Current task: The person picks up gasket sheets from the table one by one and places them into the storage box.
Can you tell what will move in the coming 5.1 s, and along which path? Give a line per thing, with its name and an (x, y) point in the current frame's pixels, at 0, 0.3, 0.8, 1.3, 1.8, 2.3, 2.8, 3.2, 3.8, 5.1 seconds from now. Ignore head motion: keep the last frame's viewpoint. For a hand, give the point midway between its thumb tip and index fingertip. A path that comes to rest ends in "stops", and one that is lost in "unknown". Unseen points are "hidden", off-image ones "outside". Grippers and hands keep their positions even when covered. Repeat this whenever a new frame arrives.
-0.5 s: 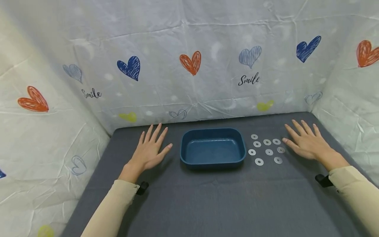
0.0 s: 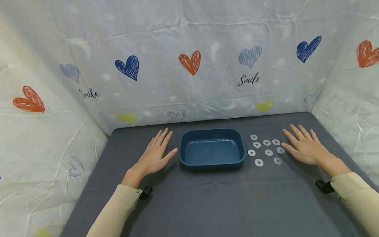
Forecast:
round silver metal gasket: (278, 161) (278, 161) (278, 161) (278, 161) (278, 161) (278, 161) (277, 160) (277, 160) (277, 160) (272, 153)
left hand: (164, 139) (167, 142) (169, 145) (173, 146) (174, 148) (175, 149) stops

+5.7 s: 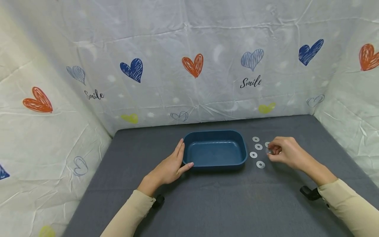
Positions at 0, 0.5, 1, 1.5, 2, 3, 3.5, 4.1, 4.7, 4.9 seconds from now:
round silver metal gasket: (269, 151) (262, 148) (257, 145) (250, 142) (241, 140) (228, 137) (216, 135) (203, 134) (198, 140) (198, 144)
right hand: (254, 151) (247, 148) (243, 146) (236, 143) (227, 141) (215, 138) (202, 136) (190, 135) (185, 141) (184, 144)

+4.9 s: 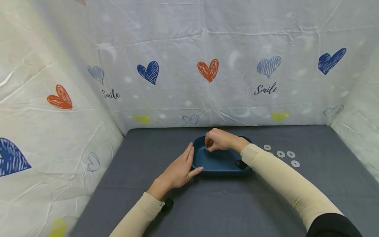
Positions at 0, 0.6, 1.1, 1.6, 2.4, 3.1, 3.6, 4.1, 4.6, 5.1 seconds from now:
right hand: (194, 147) (196, 152) (197, 148) (208, 145) (242, 153) (254, 165) (258, 171) stops

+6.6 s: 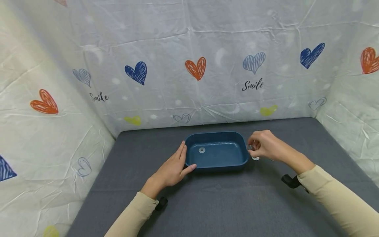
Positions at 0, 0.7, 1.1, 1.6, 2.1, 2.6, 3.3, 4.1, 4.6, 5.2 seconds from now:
round silver metal gasket: (250, 148) (243, 146) (239, 146) (233, 146) (225, 145) (215, 146) (211, 146) stops
right hand: (236, 148) (229, 147) (225, 147) (219, 147) (210, 145) (202, 145) (198, 147) (199, 147) (210, 146) (228, 147)

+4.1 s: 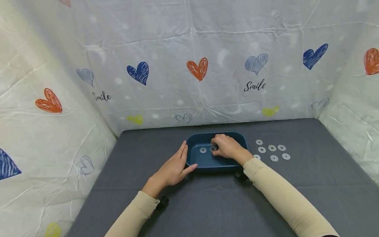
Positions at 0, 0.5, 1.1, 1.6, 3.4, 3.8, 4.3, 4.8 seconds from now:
right hand: (200, 147) (212, 146) (229, 147) (239, 150) (241, 156) stops

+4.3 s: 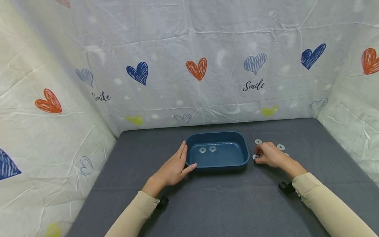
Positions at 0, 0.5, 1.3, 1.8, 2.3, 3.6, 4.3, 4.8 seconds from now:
round silver metal gasket: (256, 157) (256, 156) (256, 154) (257, 152) (258, 150) (240, 149) (226, 150) (215, 150)
right hand: (241, 156) (241, 155) (242, 154) (243, 151) (244, 150) (226, 149) (213, 150) (202, 151)

